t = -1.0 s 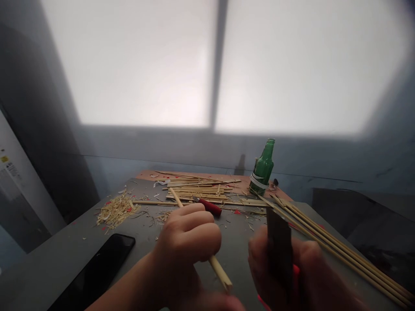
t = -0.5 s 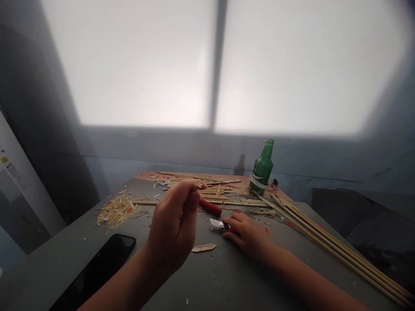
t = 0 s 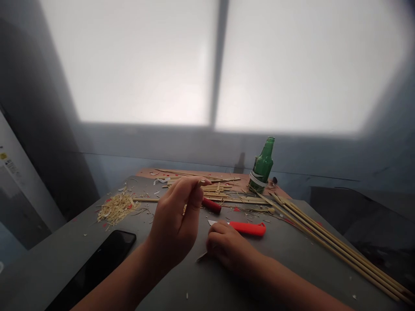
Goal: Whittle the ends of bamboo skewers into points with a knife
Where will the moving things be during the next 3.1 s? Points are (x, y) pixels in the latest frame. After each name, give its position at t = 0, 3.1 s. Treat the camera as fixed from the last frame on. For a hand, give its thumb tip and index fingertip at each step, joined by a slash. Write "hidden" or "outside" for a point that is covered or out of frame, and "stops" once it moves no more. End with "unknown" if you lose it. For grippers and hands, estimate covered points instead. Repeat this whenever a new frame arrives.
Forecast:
bamboo skewer with split end: (185, 208) (210, 240)
left hand: (198, 190)/(208, 187) (268, 263)/(266, 264)
right hand: (208, 249)/(207, 256) (326, 299)/(319, 293)

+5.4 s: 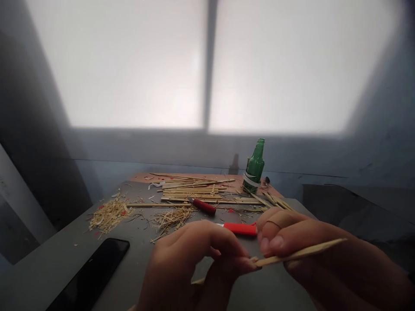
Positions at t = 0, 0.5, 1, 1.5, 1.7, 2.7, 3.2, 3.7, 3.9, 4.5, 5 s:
bamboo skewer with split end: (211, 277) (229, 250) (249, 249) (219, 258) (204, 263) (241, 248) (246, 248) (248, 248) (249, 251) (250, 253) (248, 248)
flat pointed bamboo tip: (302, 252) (271, 216) (282, 229) (281, 226) (278, 228) (255, 201) (257, 203) (261, 205) (268, 208) (275, 215) (263, 207)
left hand: (236, 249)/(237, 261) (241, 244)/(254, 243) (248, 253)/(261, 278) unknown
right hand: (282, 258)/(276, 254) (261, 218)/(256, 225) (268, 233)/(259, 241) (265, 230)/(259, 240) (258, 226)/(252, 234) (260, 215)/(267, 216) (262, 235)/(261, 242) (260, 237)/(261, 243) (262, 241)/(254, 253) (250, 242)/(261, 269) (254, 241)/(256, 253)

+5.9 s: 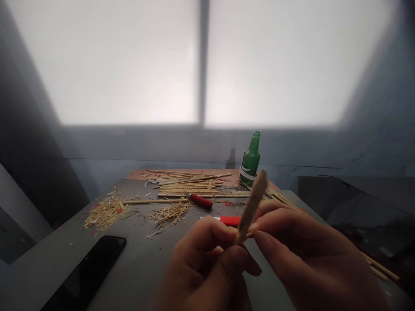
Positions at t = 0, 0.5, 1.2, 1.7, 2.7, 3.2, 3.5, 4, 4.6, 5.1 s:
bamboo skewer with split end: (238, 243) (217, 211) (181, 256) (176, 257) (176, 255) (178, 261) (221, 236) (228, 239) (233, 232) (223, 220)
flat pointed bamboo tip: (254, 200) (223, 176) (260, 240) (263, 250) (262, 251) (262, 254) (243, 192) (243, 190) (258, 190) (231, 180)
left hand: (251, 244)/(240, 258) (218, 207)/(226, 226) (238, 253)/(258, 238) (244, 253)/(258, 267) (237, 256)/(247, 265) (240, 256)/(241, 284) (236, 233)/(255, 242) (242, 237)/(244, 213) (240, 231)/(236, 240) (229, 216)/(228, 231)
right hand: (240, 228)/(243, 244) (248, 187)/(240, 182) (255, 216)/(266, 256) (261, 231)/(283, 270) (256, 239)/(276, 270) (258, 231)/(279, 268) (256, 211)/(246, 226) (237, 217)/(240, 248) (244, 216)/(246, 238) (234, 195)/(225, 177)

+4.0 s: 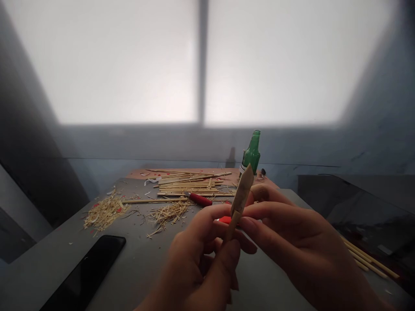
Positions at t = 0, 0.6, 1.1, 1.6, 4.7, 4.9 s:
bamboo skewer with split end: (227, 239) (233, 232) (222, 220) (228, 226) (210, 258) (195, 245)
flat pointed bamboo tip: (243, 190) (257, 190) (230, 179) (237, 182) (195, 178) (167, 164)
left hand: (241, 237)/(243, 213) (239, 232)/(235, 241) (229, 216)/(227, 231) (236, 223)/(231, 237) (207, 199)/(214, 214) (183, 181)/(187, 180)
right hand: (236, 217)/(239, 249) (244, 216)/(245, 238) (234, 194)/(225, 176) (233, 211)/(239, 243) (216, 231)/(205, 242) (197, 262)/(192, 255)

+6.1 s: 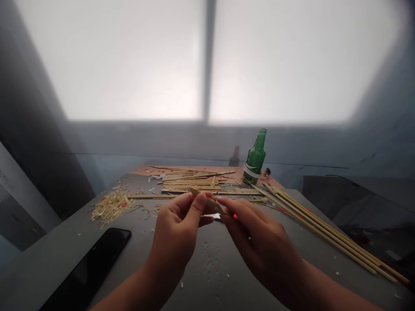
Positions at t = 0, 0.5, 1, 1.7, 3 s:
bamboo skewer with split end: (250, 229) (272, 238) (277, 235) (231, 216) (273, 235)
flat pointed bamboo tip: (207, 201) (205, 202) (206, 205) (208, 203) (230, 163)
right hand: (227, 216)/(212, 204) (231, 219)/(213, 207) (234, 216)/(215, 208) (222, 215)/(220, 223) (244, 189)/(239, 195)

